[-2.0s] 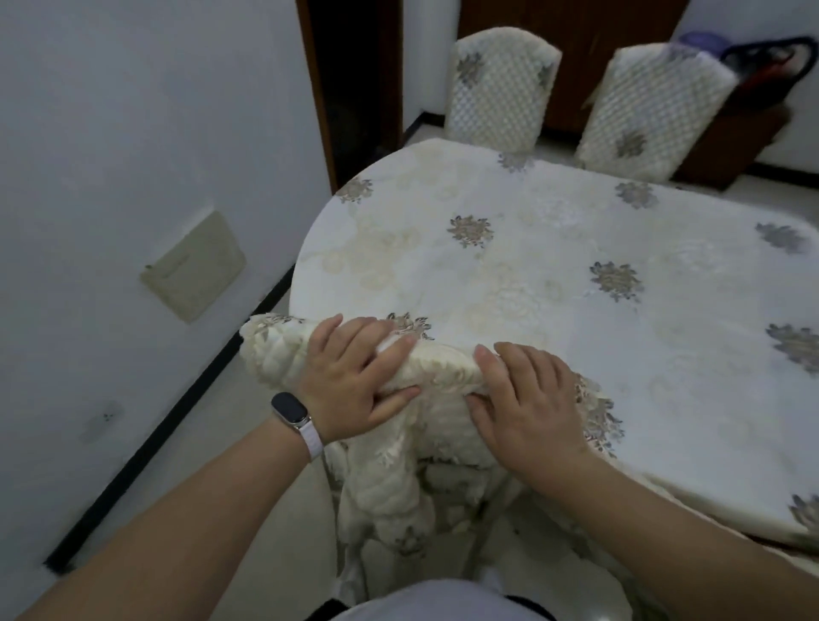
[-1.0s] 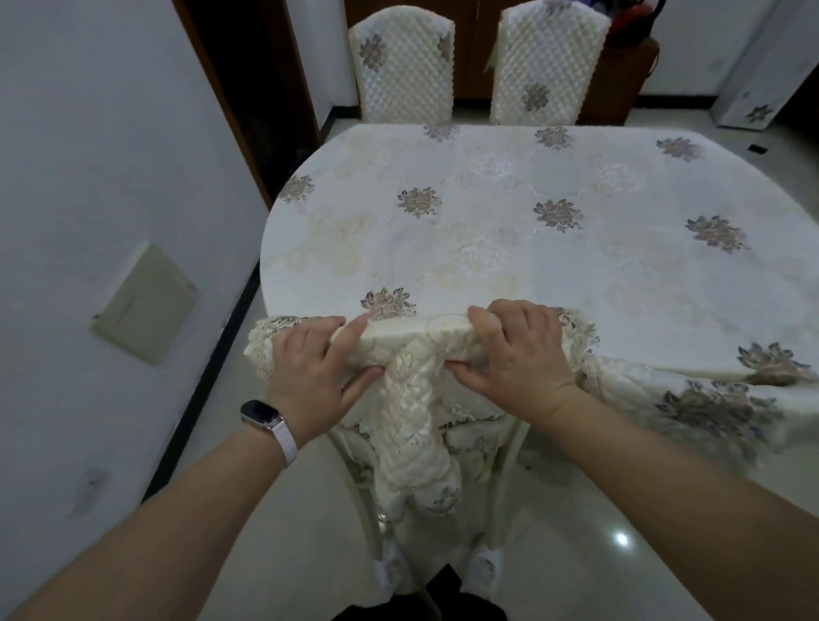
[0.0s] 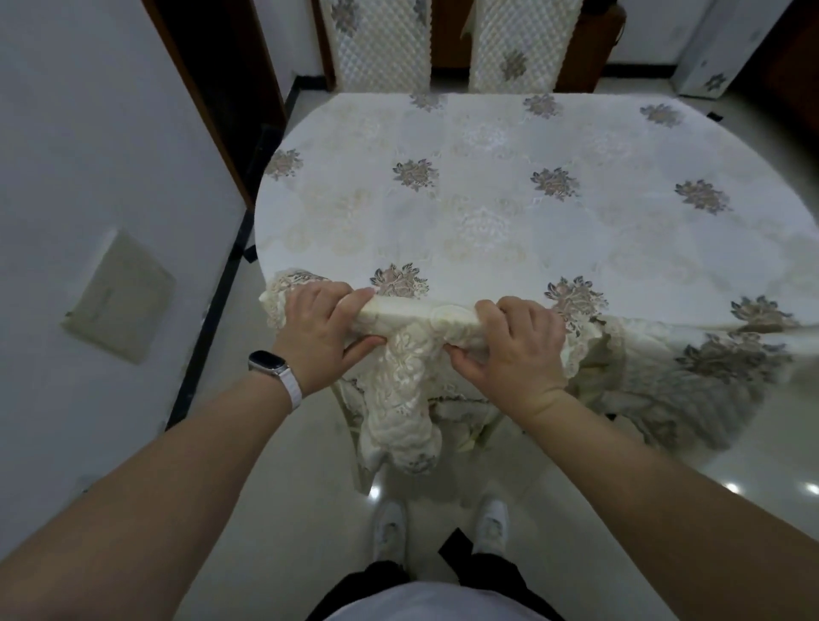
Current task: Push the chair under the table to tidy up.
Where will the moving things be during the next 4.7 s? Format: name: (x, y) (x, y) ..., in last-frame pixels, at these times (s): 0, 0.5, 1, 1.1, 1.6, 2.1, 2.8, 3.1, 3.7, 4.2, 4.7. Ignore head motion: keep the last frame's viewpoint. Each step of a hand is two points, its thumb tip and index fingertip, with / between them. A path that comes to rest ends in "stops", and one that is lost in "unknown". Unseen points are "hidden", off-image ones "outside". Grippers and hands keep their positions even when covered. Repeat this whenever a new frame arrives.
chair with quilted cream cover: (420, 356) (437, 369) (436, 378) (431, 382) (430, 375) (410, 374) (411, 373) (417, 379) stops
chair with quilted cream cover: (717, 371) (717, 371) (717, 371) (717, 371) (717, 371) (717, 371) (717, 371) (717, 371) (717, 371) (717, 371) (742, 364)
left hand: (382, 333)/(364, 287) (406, 355)/(390, 315) (397, 361)/(395, 333) (395, 364)/(397, 336) (390, 355)/(394, 331) (366, 354)/(376, 333) (364, 355)/(377, 333) (394, 373)/(393, 343) (610, 372)/(601, 338) (735, 366)/(722, 330) (757, 368)/(749, 335)
right hand: (453, 339)/(487, 306) (481, 354)/(512, 318) (481, 369)/(505, 336) (476, 376)/(496, 345) (472, 363)/(484, 336) (449, 368)/(463, 347) (452, 366)/(463, 340) (466, 374)/(471, 341) (657, 377)/(659, 343) (767, 382)/(768, 346) (781, 371)/(779, 342)

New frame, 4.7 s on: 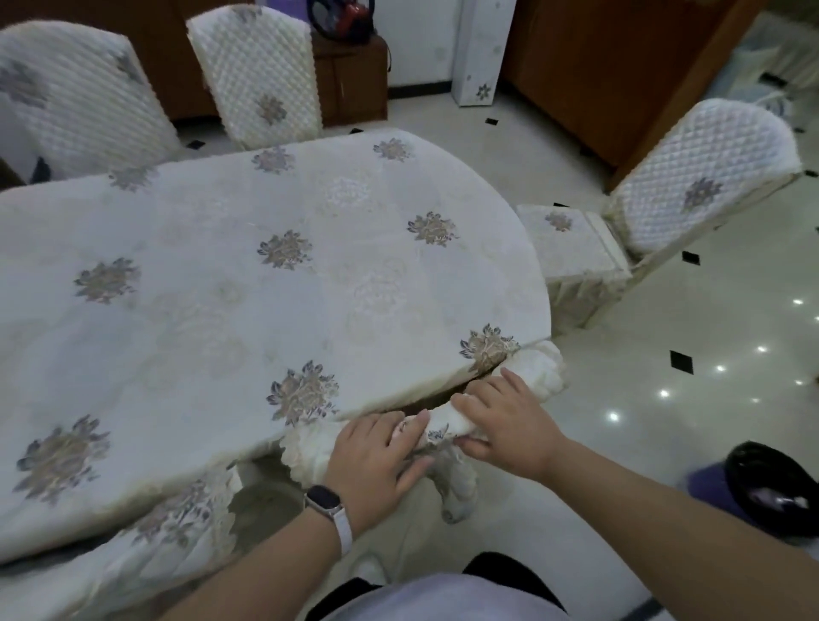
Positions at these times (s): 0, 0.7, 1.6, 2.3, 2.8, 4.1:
chair with quilted cream cover: (438, 435) (435, 438) (404, 463) (394, 440) (374, 440) (374, 440)
left hand: (428, 454)/(422, 414) (424, 443)/(392, 425) (385, 476)/(350, 452) (380, 466)/(349, 438) (337, 504)/(309, 466) outside
right hand: (459, 441)/(460, 402) (471, 425)/(470, 394) (431, 448)/(442, 419) (427, 438)/(432, 408) (357, 469)/(347, 422) outside

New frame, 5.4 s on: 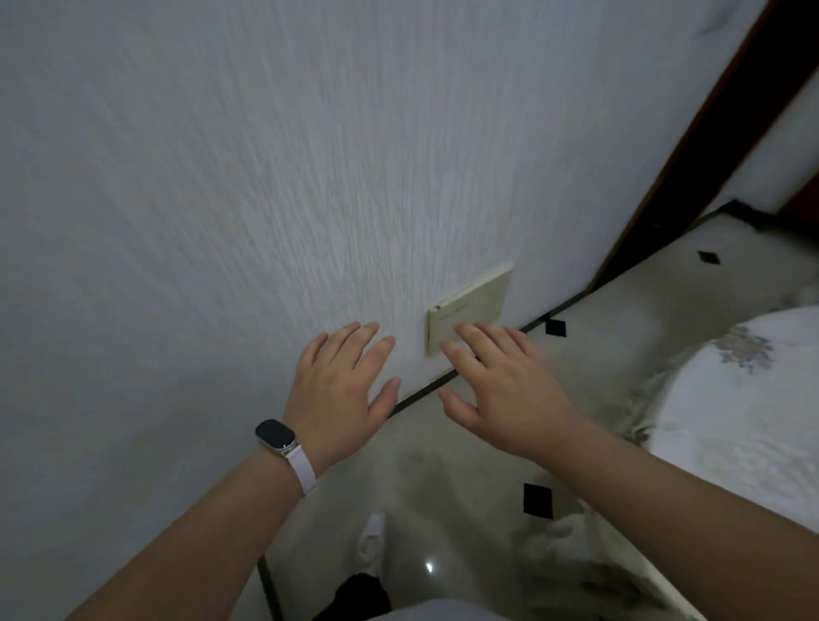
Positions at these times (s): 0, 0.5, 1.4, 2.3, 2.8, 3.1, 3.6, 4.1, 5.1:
left hand: (392, 381)/(384, 343) (466, 242)/(471, 223) (685, 172)/(691, 162) outside outside outside outside outside outside
right hand: (445, 391)/(452, 347) (513, 264)/(536, 240) (743, 199)/(763, 197) outside outside outside outside outside outside

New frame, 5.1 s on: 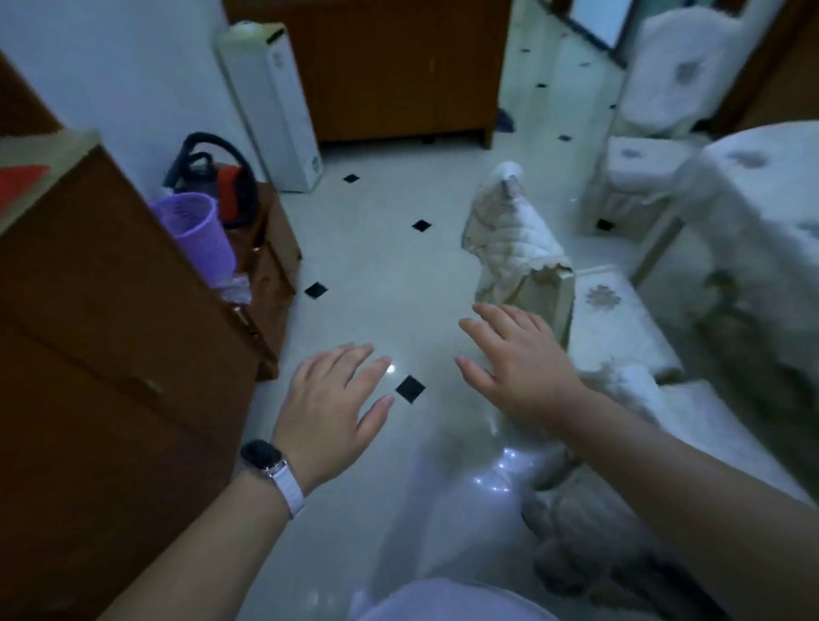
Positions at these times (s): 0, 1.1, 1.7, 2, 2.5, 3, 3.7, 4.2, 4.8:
chair with quilted cream cover: (621, 480) (621, 480) (665, 520) (669, 524) (757, 479) (733, 425) (746, 393) (758, 354) outside
left hand: (384, 395)/(380, 365) (654, 467)/(669, 431) (710, 478)/(701, 450) (705, 473)/(709, 448) (791, 411)/(787, 397) (764, 357)/(768, 347) (775, 326)/(771, 320) (786, 289)/(782, 286) outside
right hand: (463, 362)/(472, 333) (768, 583)/outside (772, 566)/(805, 580) (764, 547)/(804, 579) outside (818, 412)/outside (817, 373)/outside outside outside

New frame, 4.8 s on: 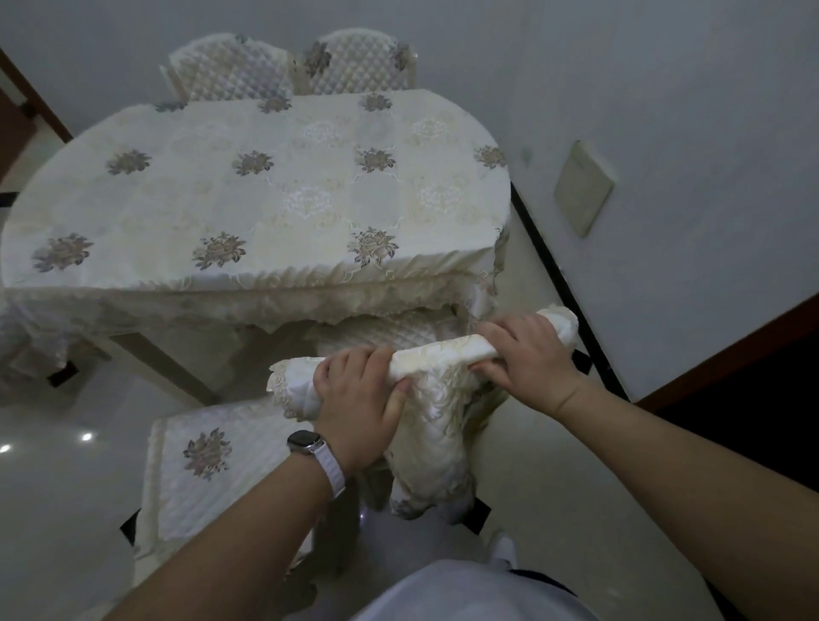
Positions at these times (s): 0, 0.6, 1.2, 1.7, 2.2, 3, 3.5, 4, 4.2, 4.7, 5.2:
chair with quilted cream cover: (433, 387) (405, 362) (398, 333) (390, 316) (398, 313) (398, 308) (392, 317) stops
left hand: (404, 381)/(391, 361) (374, 344)/(363, 331) (372, 303)/(364, 299) (360, 283)/(353, 278) (359, 285)/(356, 270) (380, 288)/(375, 270) (312, 399)/(290, 376) outside unknown
right hand: (472, 357)/(486, 332) (439, 335)/(456, 316) (431, 299)/(446, 287) (419, 290)/(434, 273) (422, 287)/(433, 268) (435, 275)/(434, 259) (367, 358)/(351, 328) outside outside unknown

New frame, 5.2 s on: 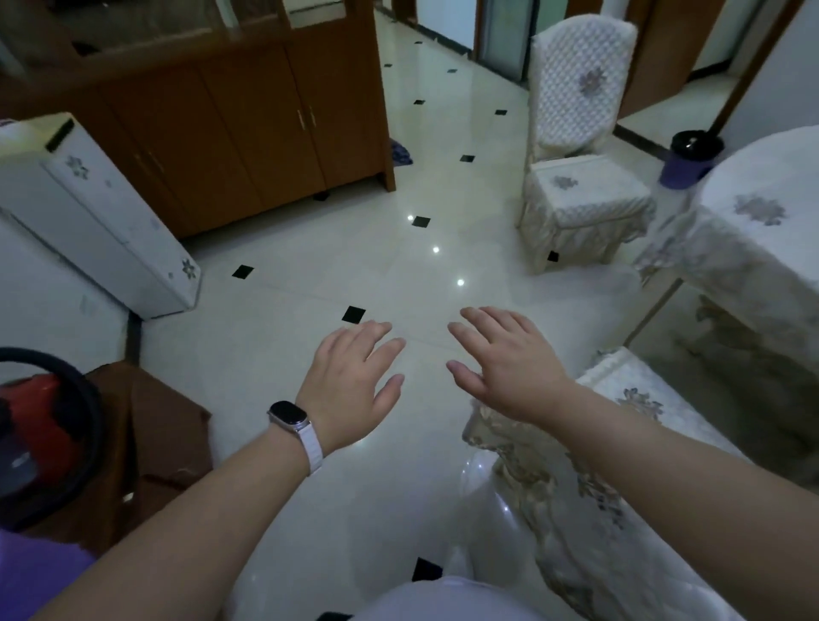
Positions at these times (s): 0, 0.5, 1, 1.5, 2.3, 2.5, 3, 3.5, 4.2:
chair with quilted cream cover: (601, 499) (601, 499) (601, 499) (583, 479) (601, 454) (642, 422) (703, 366) (723, 340) (784, 340)
left hand: (396, 374)/(394, 345) (481, 327)/(494, 309) (512, 379)/(538, 368) (569, 426)/(580, 414) (601, 407)/(597, 385) (649, 368)/(644, 352) (718, 291)/(712, 285) (747, 258)/(737, 256) outside/(815, 252)
right hand: (456, 364)/(463, 334) (540, 367)/(565, 356) (567, 487)/(611, 497) (615, 511)/(664, 513) (647, 454)/(685, 474) (700, 415)/(744, 439) (771, 346)/outside (794, 314)/outside outside

